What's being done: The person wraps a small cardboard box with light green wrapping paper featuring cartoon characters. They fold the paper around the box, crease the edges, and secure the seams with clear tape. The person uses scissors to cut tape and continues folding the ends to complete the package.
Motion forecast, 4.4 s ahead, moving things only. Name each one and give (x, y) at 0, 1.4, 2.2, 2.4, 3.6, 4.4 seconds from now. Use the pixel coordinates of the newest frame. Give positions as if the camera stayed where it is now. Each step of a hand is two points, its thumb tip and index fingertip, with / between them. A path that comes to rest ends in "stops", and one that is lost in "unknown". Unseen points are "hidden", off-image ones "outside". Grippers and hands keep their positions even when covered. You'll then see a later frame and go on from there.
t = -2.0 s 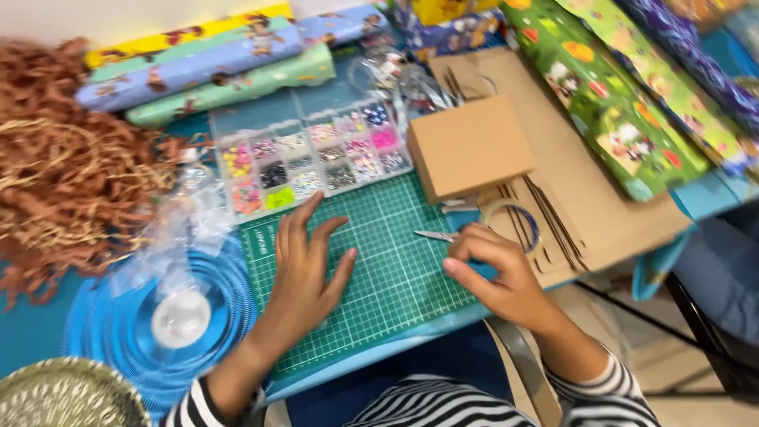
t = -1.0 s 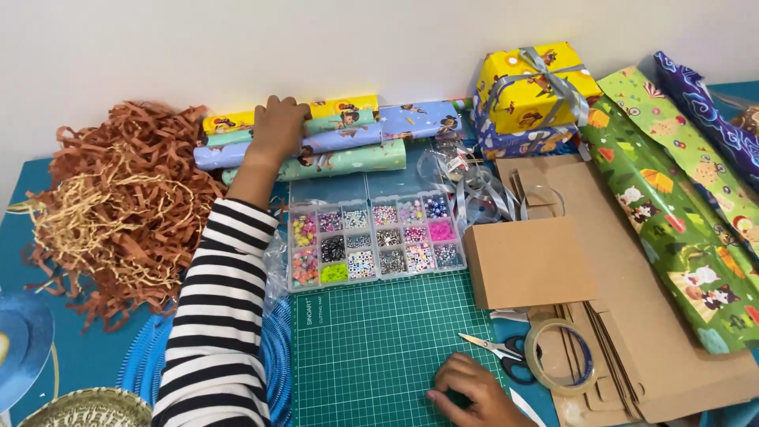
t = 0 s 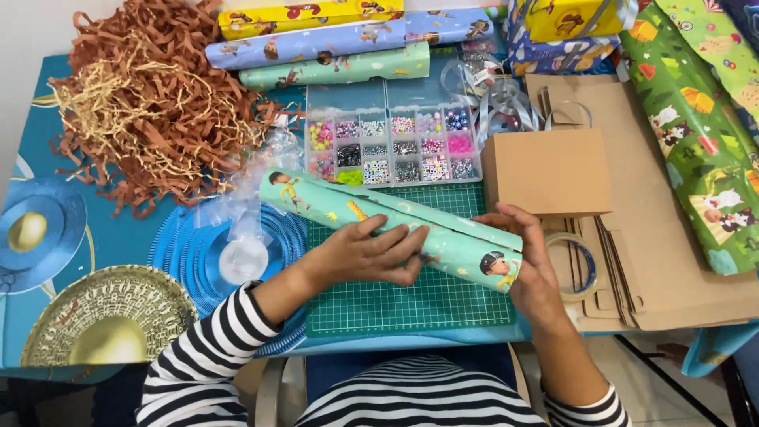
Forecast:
light green cartoon wrapping paper: (391, 230) (410, 222) (386, 210) (383, 210) (378, 221) (383, 220)
left hand: (419, 243)/(415, 259) (337, 203)/(363, 197) (361, 134)/(365, 140) (371, 182)/(369, 149) (390, 211)/(365, 146) (392, 259)/(379, 170)
right hand: (511, 261)/(501, 207) (428, 261)/(428, 271) (413, 301)/(395, 277) (401, 322)/(390, 277) (435, 292)/(441, 275) (561, 217)/(568, 172)

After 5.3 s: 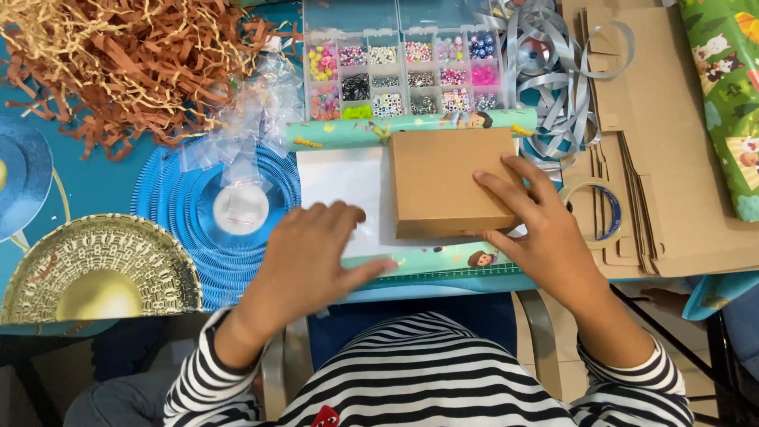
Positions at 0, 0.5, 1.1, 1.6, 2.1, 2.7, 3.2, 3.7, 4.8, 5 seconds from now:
light green cartoon wrapping paper: (385, 196) (398, 237) (400, 196) (412, 201) (415, 212) (409, 207) (410, 207) (413, 211) (410, 204) (410, 204)
small brown cardboard box: (454, 181) (417, 177) (418, 183) (417, 154) (422, 159) (402, 175) (408, 168) (421, 162) (432, 158) (432, 158)
left hand: (394, 264)/(359, 223) (399, 304)/(402, 315) (399, 248)/(385, 236) (384, 191)/(370, 177) (383, 200)/(369, 175) (351, 138)/(358, 119) (371, 92)/(369, 75) (401, 195)/(401, 156) (423, 201)/(428, 190) (421, 214)/(432, 189)
right hand: (481, 230)/(481, 175) (457, 222)/(443, 181) (498, 287)/(482, 234) (464, 188)/(472, 172) (461, 187)/(469, 167) (468, 192)/(426, 180) (459, 185)/(420, 156) (447, 174)/(439, 151) (416, 225)/(402, 222) (406, 225)/(390, 223)

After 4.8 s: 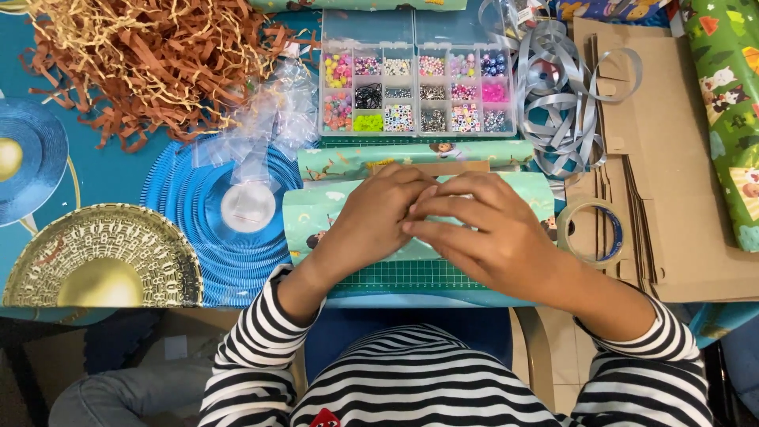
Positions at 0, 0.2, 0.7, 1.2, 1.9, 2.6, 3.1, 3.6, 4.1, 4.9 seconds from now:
left hand: (430, 208)/(435, 199) (427, 221)/(439, 198) (422, 210)/(440, 188) (414, 214)/(422, 197) (420, 210)/(424, 170) (418, 211)/(425, 163) (434, 210)/(445, 196) (422, 191)/(431, 169) (418, 188)/(425, 161) (422, 185)/(432, 155)
right hand: (423, 231)/(409, 227) (414, 230)/(398, 227) (461, 182)/(449, 167) (450, 158)/(438, 137) (431, 138)/(427, 120) (441, 237)/(436, 202) (441, 238)/(436, 199) (425, 242)/(412, 240) (396, 255)/(399, 255) (419, 256)/(405, 259)

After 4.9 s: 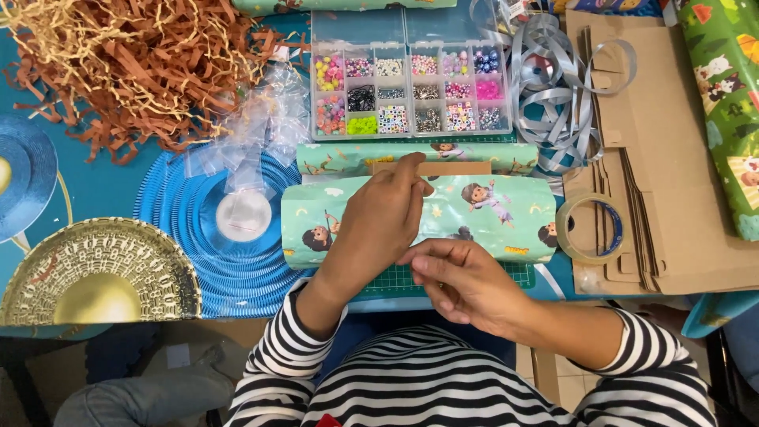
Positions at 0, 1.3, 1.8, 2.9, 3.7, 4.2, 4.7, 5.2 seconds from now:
small piece of clear tape: hidden (410, 266) (436, 184) (425, 171) (422, 171) (422, 172) (424, 169) hidden
left hand: (417, 189)/(425, 157) (402, 217)/(432, 168) (432, 228)/(437, 203) (433, 224)/(435, 198) (426, 226)/(430, 200) (430, 226)/(432, 203) (426, 224)/(432, 202) (428, 221)/(432, 183)
right hand: (416, 260)/(402, 264) (417, 270)/(419, 280) (446, 186)/(445, 179) (430, 172)/(432, 176) (432, 174)/(437, 175) (436, 178)/(456, 172) (438, 165)/(439, 153) (496, 157)/(489, 127)

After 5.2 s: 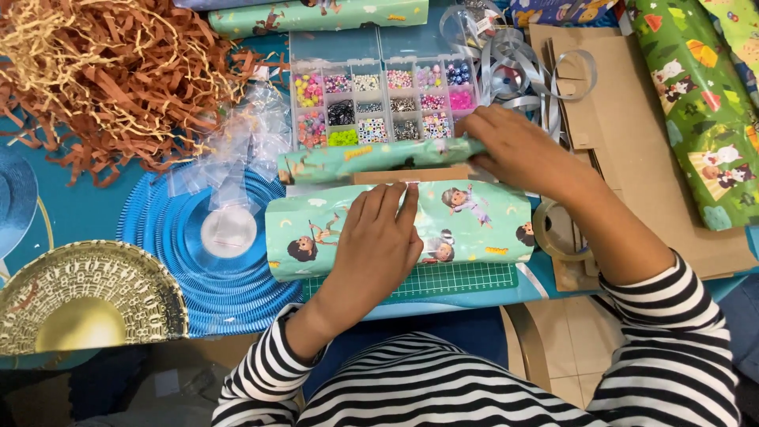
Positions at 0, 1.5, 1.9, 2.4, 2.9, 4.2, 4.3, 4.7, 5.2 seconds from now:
light green cartoon wrapping paper: (400, 213) (402, 213) (400, 215) (400, 215) (403, 216) (420, 215) (419, 213) (416, 205) (411, 210)
left hand: (411, 230)/(414, 193) (372, 253)/(349, 254) (281, 235)/(257, 221) (283, 234)/(269, 253) (318, 223)/(307, 199) (371, 239)/(373, 177) (381, 262)/(373, 173) (369, 228)/(361, 149) (301, 191)/(272, 145)
right hand: (474, 166)/(465, 138) (468, 245)/(460, 227) (457, 251)/(442, 217) (457, 250)/(440, 215) (453, 255)/(442, 214) (495, 209)/(498, 186) (492, 202)/(506, 185) (494, 161)/(503, 139) (504, 169)/(512, 150)

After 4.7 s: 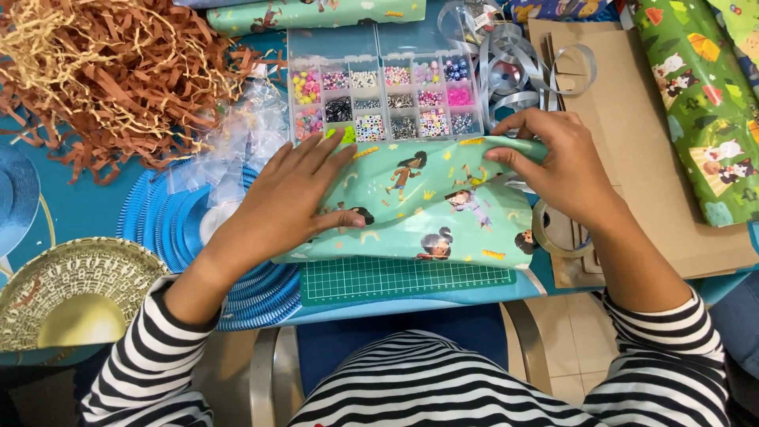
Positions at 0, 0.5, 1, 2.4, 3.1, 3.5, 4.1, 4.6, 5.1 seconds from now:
light green cartoon wrapping paper: (409, 202) (405, 207) (405, 206) (399, 208) (389, 215) stops
left hand: (363, 225)/(355, 146) (294, 188)/(266, 142) (294, 150)/(286, 134) (301, 226)/(310, 191) (383, 269)/(382, 208) (381, 267)/(381, 215) (391, 264)/(401, 217) stops
right hand: (487, 158)/(497, 136) (498, 165)/(506, 147) (499, 160)/(506, 145) (476, 209)/(476, 202) (457, 203)/(441, 202) (423, 264)/(416, 210) (428, 272)/(422, 205) (412, 279)/(404, 249) (370, 323)/(362, 298)

